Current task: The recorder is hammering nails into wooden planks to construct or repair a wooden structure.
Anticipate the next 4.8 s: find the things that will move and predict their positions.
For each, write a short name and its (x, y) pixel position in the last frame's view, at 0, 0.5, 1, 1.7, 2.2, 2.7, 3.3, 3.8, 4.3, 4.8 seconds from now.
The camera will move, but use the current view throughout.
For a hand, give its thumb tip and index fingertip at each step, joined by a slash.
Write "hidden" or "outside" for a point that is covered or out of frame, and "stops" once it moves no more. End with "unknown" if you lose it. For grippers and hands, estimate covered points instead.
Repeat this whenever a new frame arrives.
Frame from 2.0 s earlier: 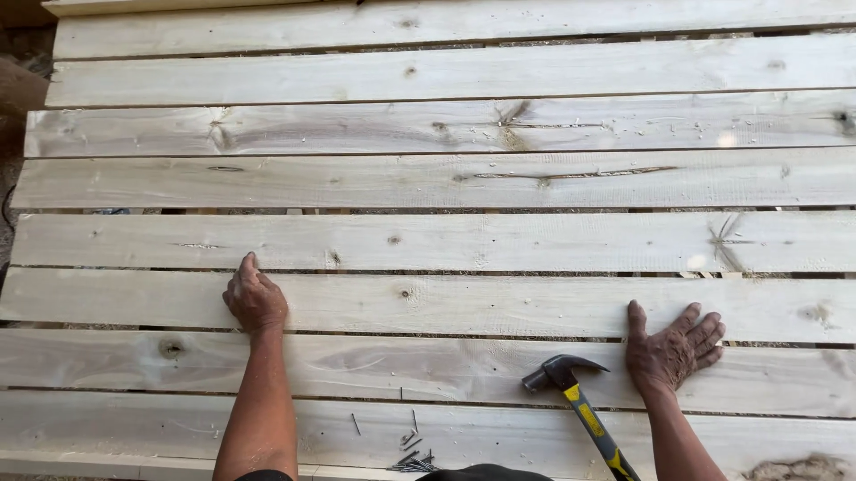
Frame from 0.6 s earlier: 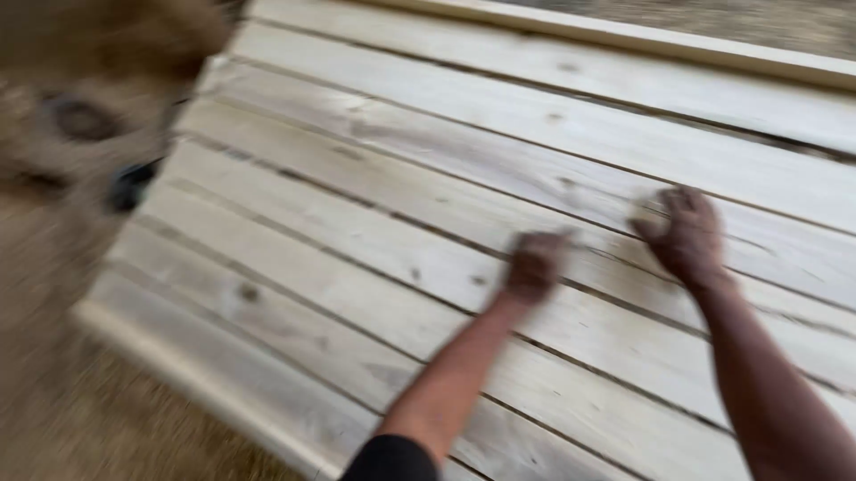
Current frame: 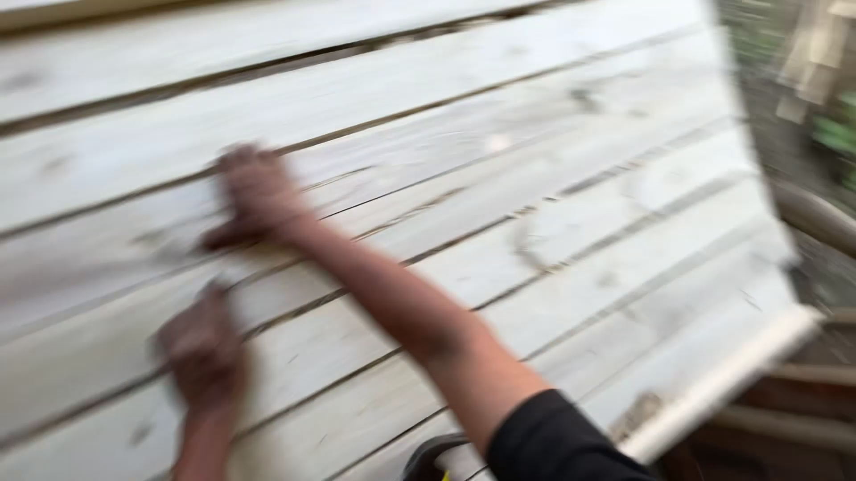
claw hammer with yellow and gray handle: (435, 464) (435, 464) (435, 464) (435, 464) (435, 464) (435, 464) (471, 473) (475, 448) (509, 472) (481, 431)
pale wooden plank with branching knots: (227, 214) (253, 207) (247, 189) (283, 204) (224, 206) (186, 216) stops
whitish wooden plank with small round knots: (201, 131) (201, 131) (201, 131) (201, 131) (176, 127) (163, 128) stops
small steel nail: hidden hidden hidden hidden hidden hidden hidden hidden (261, 472) (248, 290)
left hand: (248, 298)/(251, 287) (207, 317)/(203, 288) (205, 306)/(199, 281) (206, 322)/(217, 304) (206, 324)/(216, 305) (228, 305)/(239, 289) (218, 407)/(215, 375) outside (267, 444)/(270, 435) (254, 287)/(252, 280)
right hand: (231, 227)/(256, 149) (196, 258)/(215, 195) (175, 215)/(196, 187) (194, 231)/(221, 160) (173, 218)/(189, 139) (288, 277)/(300, 217) outside/(492, 464) outside outside outside

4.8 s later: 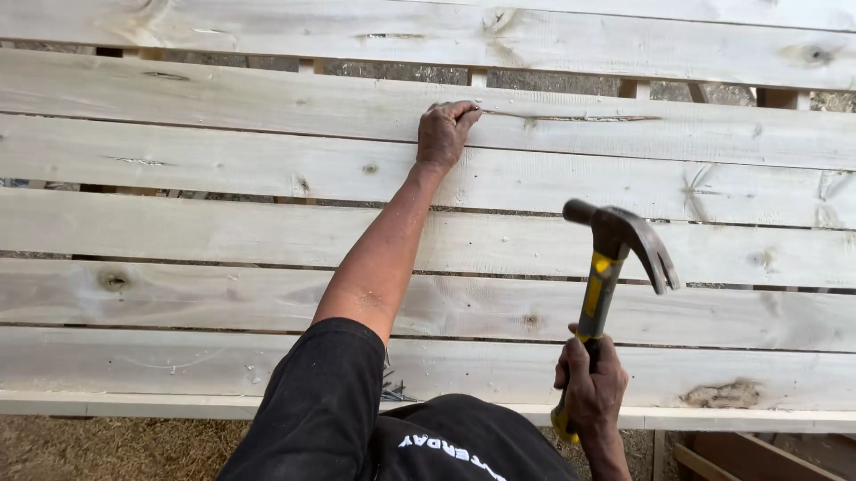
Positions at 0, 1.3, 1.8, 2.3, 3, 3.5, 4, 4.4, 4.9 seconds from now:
claw hammer with yellow and gray handle: (597, 297) (535, 309) (540, 304) (545, 306) (551, 302) (545, 306) (532, 322) (574, 158) (554, 144)
left hand: (476, 114)/(473, 112) (486, 119)/(461, 73) (464, 145)/(429, 68) (446, 150)/(414, 74) stops
right hand: (576, 340)/(572, 329) (536, 336)/(546, 330) (541, 334)/(549, 330) (542, 335)/(549, 334) (544, 330)/(552, 337) (542, 338)/(549, 344) (539, 361)/(553, 347) (555, 218)/(549, 216) (544, 186)/(542, 193)

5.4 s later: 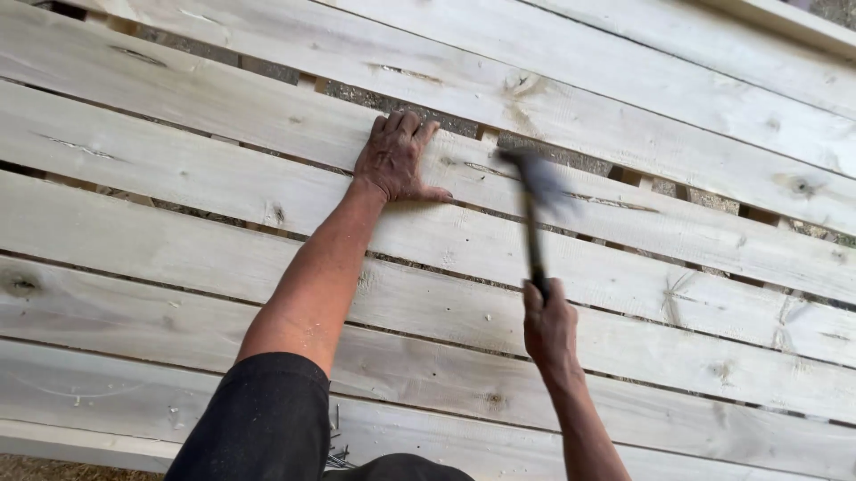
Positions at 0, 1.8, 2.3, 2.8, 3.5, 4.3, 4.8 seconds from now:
claw hammer with yellow and gray handle: (534, 234) hidden (538, 321) (516, 325) (580, 138) (552, 257) (542, 253)
left hand: (450, 203)/(435, 118) (413, 147)/(408, 138) (408, 145)/(422, 146) (502, 81)/(495, 79) (512, 89)/(507, 84) (509, 94)/(512, 80) (521, 84)/(512, 80)

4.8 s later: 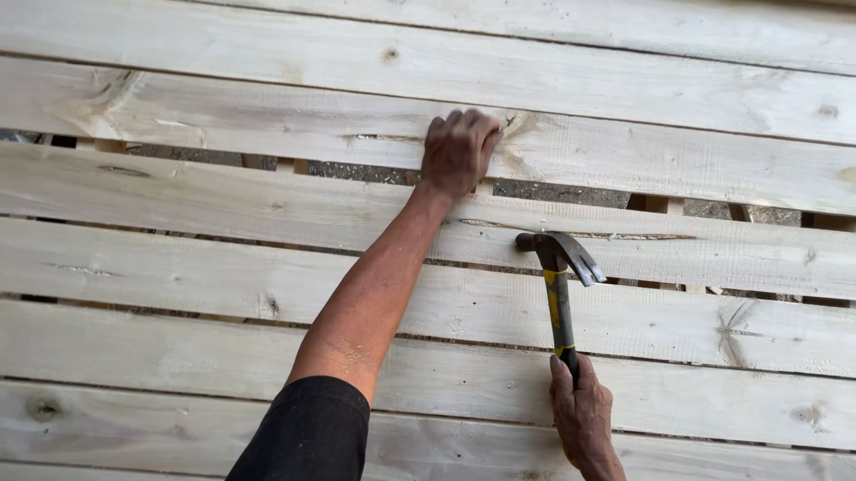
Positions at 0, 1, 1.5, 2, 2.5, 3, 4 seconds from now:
claw hammer with yellow and gray handle: (559, 307) (561, 306) (560, 299) (560, 294) (565, 302) (571, 230) (583, 341)
small steel nail: (501, 133) (509, 136) (505, 137) (501, 139) (498, 140) (496, 144) (490, 151)
left hand: (502, 132)/(493, 129) (506, 146)/(500, 134) (468, 121)/(466, 123) (492, 140)/(496, 143) (496, 140)/(487, 141) (497, 149)/(487, 147) (452, 190)/(438, 116)

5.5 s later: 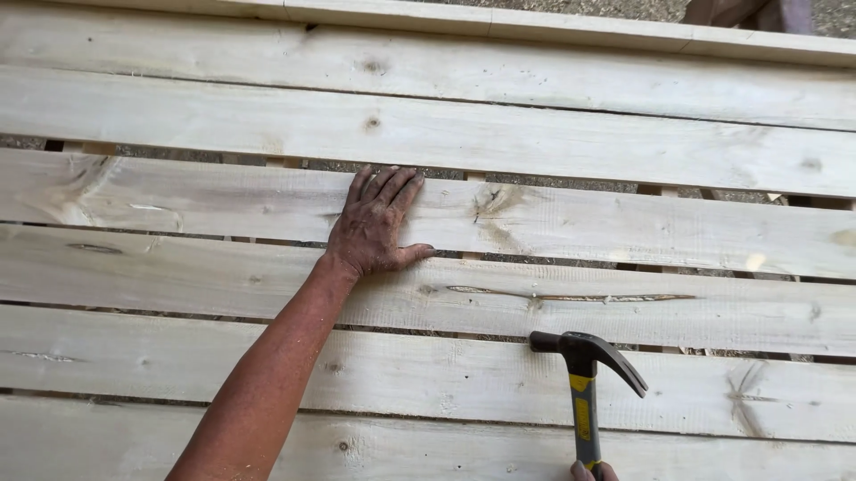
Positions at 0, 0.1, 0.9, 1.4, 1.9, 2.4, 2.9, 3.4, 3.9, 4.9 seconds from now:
claw hammer with yellow and gray handle: (584, 414) (582, 416) (727, 276) (694, 272) (584, 400) outside outside outside outside outside
left hand: (432, 254)/(418, 174) (431, 257)/(417, 178) (429, 256)/(414, 177) (428, 258)/(414, 180) (424, 273)/(395, 215) outside outside outside outside outside
right hand: (582, 435)/(584, 439) (579, 442)/(582, 440) (603, 325)/(601, 321) (577, 309)/(579, 313) (581, 433)/(588, 459) outside outside outside outside outside

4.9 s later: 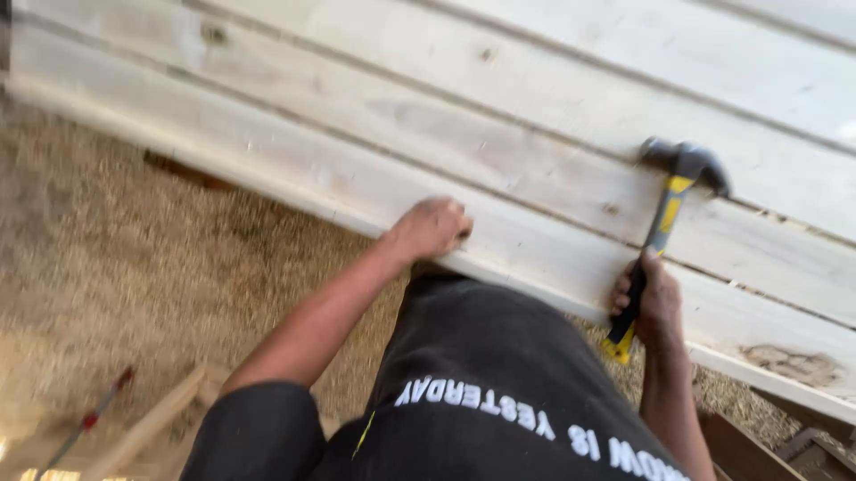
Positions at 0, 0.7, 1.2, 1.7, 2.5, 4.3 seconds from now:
claw hammer with yellow and gray handle: (665, 220) (662, 226) (657, 211) (770, 41) outside hidden
small steel nail: hidden (491, 150) outside outside outside outside
left hand: (456, 243)/(458, 239) (486, 157)/(495, 146) outside outside outside outside
right hand: (646, 253)/(628, 274) (653, 252)/(631, 275) (625, 253)/(620, 268) (744, 92)/(730, 94) outside unknown

